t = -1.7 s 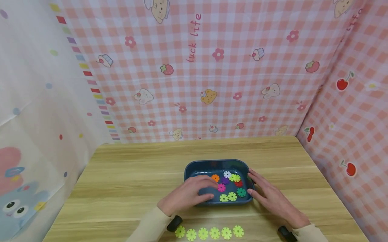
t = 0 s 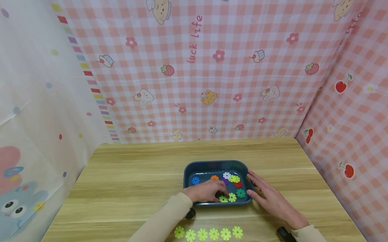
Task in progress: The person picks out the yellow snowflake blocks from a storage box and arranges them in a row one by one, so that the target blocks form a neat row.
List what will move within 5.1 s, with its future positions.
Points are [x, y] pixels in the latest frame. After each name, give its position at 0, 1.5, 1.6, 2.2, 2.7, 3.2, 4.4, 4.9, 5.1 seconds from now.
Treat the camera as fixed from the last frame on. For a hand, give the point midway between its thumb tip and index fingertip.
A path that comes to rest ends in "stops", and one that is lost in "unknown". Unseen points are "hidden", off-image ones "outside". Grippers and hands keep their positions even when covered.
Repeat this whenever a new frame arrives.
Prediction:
yellow snowflake block: [224, 199] [223, 194] [222, 192] [218, 192] [213, 193] [205, 196] [182, 208] [176, 216] [175, 219]
left hand: [223, 197] [223, 192] [223, 191] [219, 190] [214, 192] [206, 194] [184, 204] [178, 212] [177, 215]

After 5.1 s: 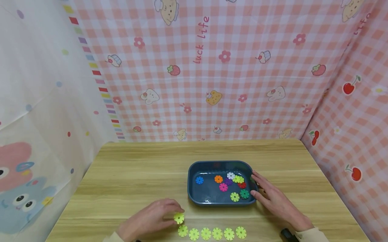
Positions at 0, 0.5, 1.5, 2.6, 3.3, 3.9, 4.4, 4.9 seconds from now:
yellow snowflake block: [179, 218] [177, 226] [171, 230] stops
yellow snowflake block: [240, 179] [240, 179] [240, 179] [240, 179] [240, 179] [240, 179] [233, 180] [226, 181]
yellow snowflake block: [236, 179] [236, 179] [236, 179] [236, 179] [236, 179] [236, 179] [229, 179] [223, 179]
left hand: [181, 214] [179, 223] [175, 225] [190, 194] [196, 179] stops
right hand: [247, 180] [247, 180] [247, 180] [247, 180] [248, 179] [231, 177] [227, 175] [223, 176]

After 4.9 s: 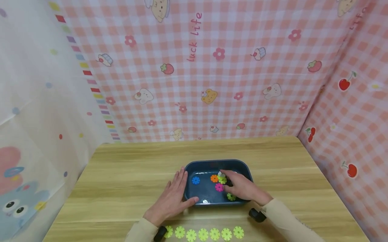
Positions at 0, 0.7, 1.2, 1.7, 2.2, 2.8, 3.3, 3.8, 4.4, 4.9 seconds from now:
yellow snowflake block: [222, 180] [222, 180] [222, 182] [222, 181] [220, 181] [222, 178] [225, 182] [231, 189] [238, 196] [244, 204]
white snowflake block: [221, 175] [216, 174] [212, 186] stops
right hand: [220, 176] [219, 178] [216, 182] [215, 178] [216, 179] [219, 176] [222, 180] [227, 185] [234, 193] [240, 201]

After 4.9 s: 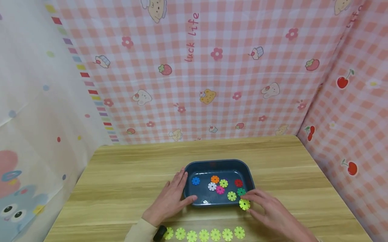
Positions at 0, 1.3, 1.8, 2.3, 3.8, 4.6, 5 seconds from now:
yellow snowflake block: [244, 204] [250, 227] [250, 229] stops
right hand: [240, 201] [245, 224] [245, 226] [246, 227] [232, 188] [222, 180] [219, 180]

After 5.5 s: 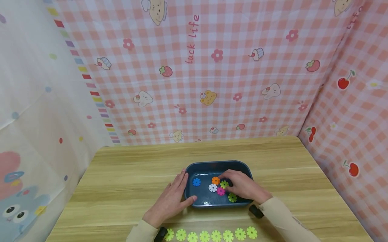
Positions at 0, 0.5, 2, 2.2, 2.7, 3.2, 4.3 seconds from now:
yellow snowflake block: [224, 184] [223, 185] [226, 185] [229, 186] [235, 192] [243, 198] [261, 216]
right hand: [219, 181] [220, 183] [222, 184] [225, 185] [231, 190] [238, 195] [253, 213]

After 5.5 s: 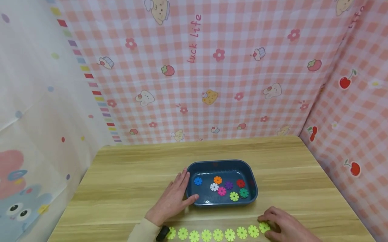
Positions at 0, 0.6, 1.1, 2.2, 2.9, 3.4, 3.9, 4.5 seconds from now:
yellow snowflake block: [234, 196] [234, 196] [234, 196] [224, 192] [225, 192] [223, 191] [225, 188] [236, 191]
right hand: [256, 223] [238, 191] [230, 191] [220, 188] [221, 188] [220, 188] [222, 186] [233, 189]

